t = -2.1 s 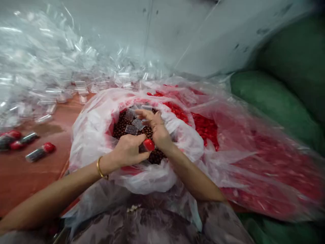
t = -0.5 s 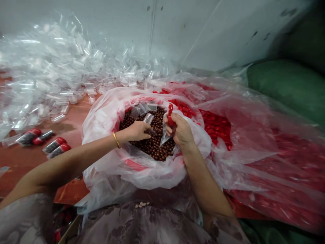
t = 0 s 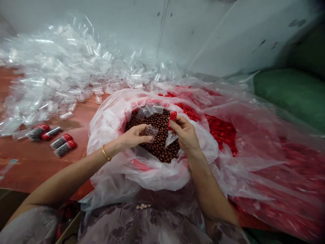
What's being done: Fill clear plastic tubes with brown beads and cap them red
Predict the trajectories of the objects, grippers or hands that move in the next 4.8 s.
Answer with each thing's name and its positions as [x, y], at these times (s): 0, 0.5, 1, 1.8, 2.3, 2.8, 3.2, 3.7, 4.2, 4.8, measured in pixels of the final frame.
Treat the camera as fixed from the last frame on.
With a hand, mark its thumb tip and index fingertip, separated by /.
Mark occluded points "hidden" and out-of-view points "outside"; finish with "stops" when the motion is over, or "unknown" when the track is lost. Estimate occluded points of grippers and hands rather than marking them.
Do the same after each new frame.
clear plastic tube: [151, 131] [148, 131] [144, 133] [148, 150] [112, 150] [74, 150] stops
red plastic cap: [173, 117] [156, 126] [151, 130] [154, 150] [115, 147] [80, 144] stops
clear plastic tube: [153, 122] [153, 122] [153, 122] [153, 122] [153, 122] [153, 122] [155, 128] [151, 130] [158, 137] [162, 127]
red plastic cap: hidden hidden hidden hidden hidden hidden hidden [236, 101] [174, 144] [170, 147]
left hand: [156, 140]/[154, 134] [155, 136]/[152, 136] [156, 137]/[152, 137] [156, 151]/[152, 148] unknown
right hand: [168, 121]/[170, 120] [159, 129]/[158, 126] [155, 139]/[151, 128] [150, 124]/[134, 121] [187, 116]/[184, 112] [185, 118]/[184, 114] [187, 118]/[186, 117] [209, 110]/[205, 110] [202, 111]/[198, 112] [173, 141]/[178, 139]

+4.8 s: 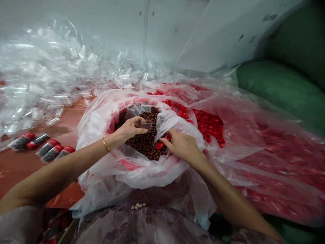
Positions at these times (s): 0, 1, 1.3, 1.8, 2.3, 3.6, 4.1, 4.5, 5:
clear plastic tube: [146, 126] [138, 133] [139, 135] [137, 133] [136, 135] hidden [22, 168] stops
red plastic cap: [160, 144] [152, 128] [150, 130] [143, 129] [140, 130] hidden [32, 160] stops
left hand: [150, 132]/[145, 124] [142, 139]/[142, 136] [142, 141]/[141, 138] [143, 139]/[141, 139] [142, 139]/[137, 139] unknown
right hand: [162, 139]/[167, 136] [149, 133]/[144, 128] [144, 138]/[141, 131] [144, 130]/[138, 127] [141, 134]/[135, 124] [185, 111]/[183, 111] [181, 108]/[183, 109] unknown

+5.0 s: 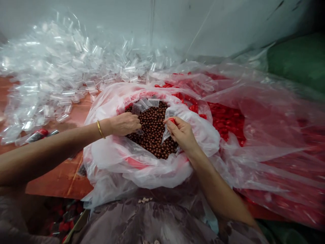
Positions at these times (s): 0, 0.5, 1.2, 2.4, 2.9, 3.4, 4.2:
clear plastic tube: [139, 130] [144, 128] [154, 124] [149, 137] [146, 142] [76, 146] [143, 138]
red plastic cap: [172, 121] [174, 121] [172, 119] [153, 134] [152, 140] [78, 138] [146, 131]
left hand: [136, 130]/[137, 130] [145, 128]/[145, 129] [157, 130]/[159, 124] [153, 146]/[148, 142] [150, 144]/[148, 143] [95, 141]/[91, 141] [143, 138]/[146, 141]
right hand: [167, 120]/[166, 126] [170, 120]/[166, 125] [169, 121]/[169, 119] [158, 112]/[144, 119] [148, 115]/[135, 107] [230, 108]/[227, 109] [140, 145]/[139, 121]

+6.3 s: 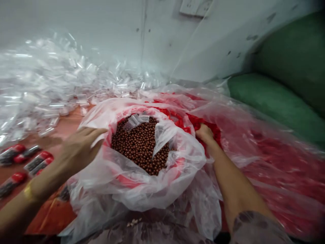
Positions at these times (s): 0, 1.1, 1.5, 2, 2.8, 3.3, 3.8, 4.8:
clear plastic tube: hidden hidden [126, 143] [140, 138] [134, 144] [132, 141] [132, 143] [131, 146]
red plastic cap: hidden [162, 117] [156, 110] [149, 116] [157, 114] [161, 109] [145, 133] [144, 136]
red plastic cap: hidden [154, 121] [151, 122] hidden hidden [153, 125] [140, 129] [140, 129]
left hand: [102, 140]/[106, 132] [121, 137]/[122, 139] [122, 144]/[121, 147] [141, 144]/[141, 143] [140, 154]/[137, 146] [139, 150]/[136, 141] [140, 151]/[137, 143] [138, 153]/[137, 143]
right hand: [193, 129]/[196, 125] [164, 118]/[160, 113] [157, 122]/[156, 117] [154, 121]/[155, 118] [161, 119]/[160, 116] [163, 113]/[165, 109] [143, 134]/[142, 134] [137, 141]/[140, 138]

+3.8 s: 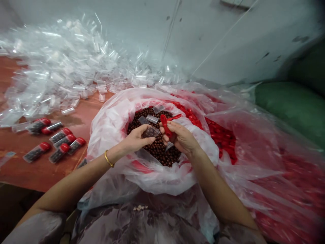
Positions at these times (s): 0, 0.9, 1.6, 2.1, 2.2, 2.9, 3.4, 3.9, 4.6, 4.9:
clear plastic tube: [151, 132] [151, 135] [148, 130] [151, 134] [150, 133] [154, 144] [149, 139] [154, 145] [125, 141] [74, 144]
red plastic cap: [166, 125] [164, 128] [162, 126] [161, 124] [156, 128] [161, 142] [155, 137] [161, 144] [131, 137] [81, 141]
red plastic cap: [175, 117] [175, 117] [175, 117] [175, 117] [175, 117] [175, 117] [175, 117] [175, 117] [168, 119] [167, 119]
left hand: [160, 140]/[155, 133] [159, 142]/[157, 133] [157, 138]/[157, 131] [160, 139]/[157, 135] [160, 139]/[156, 135] [161, 150]/[154, 149] [159, 144]/[151, 145] [163, 154]/[153, 153] [135, 143]/[133, 142] [82, 138]/[79, 134]
right hand: [165, 125]/[162, 126] [158, 131]/[159, 129] unknown

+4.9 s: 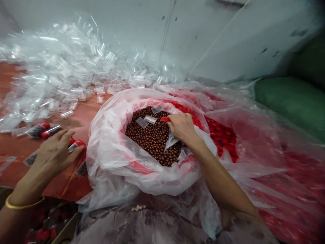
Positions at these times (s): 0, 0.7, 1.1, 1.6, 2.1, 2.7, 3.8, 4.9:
clear plastic tube: [73, 148] hidden hidden hidden [76, 161] [76, 161] [76, 161] hidden
red plastic cap: [80, 144] hidden hidden hidden [84, 154] [84, 154] [84, 154] hidden
clear plastic tube: [142, 123] [150, 133] [157, 131] [143, 131] [149, 134] [146, 133] [146, 139] [81, 143]
red plastic cap: [165, 119] [171, 122] [174, 121] [174, 123] [158, 129] [153, 126] [149, 137] [83, 136]
left hand: [81, 141]/[78, 137] [146, 133]/[144, 136] [156, 136]/[157, 135] [149, 136]/[148, 133] [155, 142]/[152, 140] [155, 140]/[151, 136] [155, 147]/[149, 145] [101, 141]/[98, 137]
right hand: [168, 122]/[168, 121] [168, 125]/[165, 125] [170, 125]/[168, 121] [168, 127]/[169, 123] [152, 137]/[152, 133] [157, 128]/[150, 122] [168, 108]/[147, 114] [185, 115]/[183, 114]

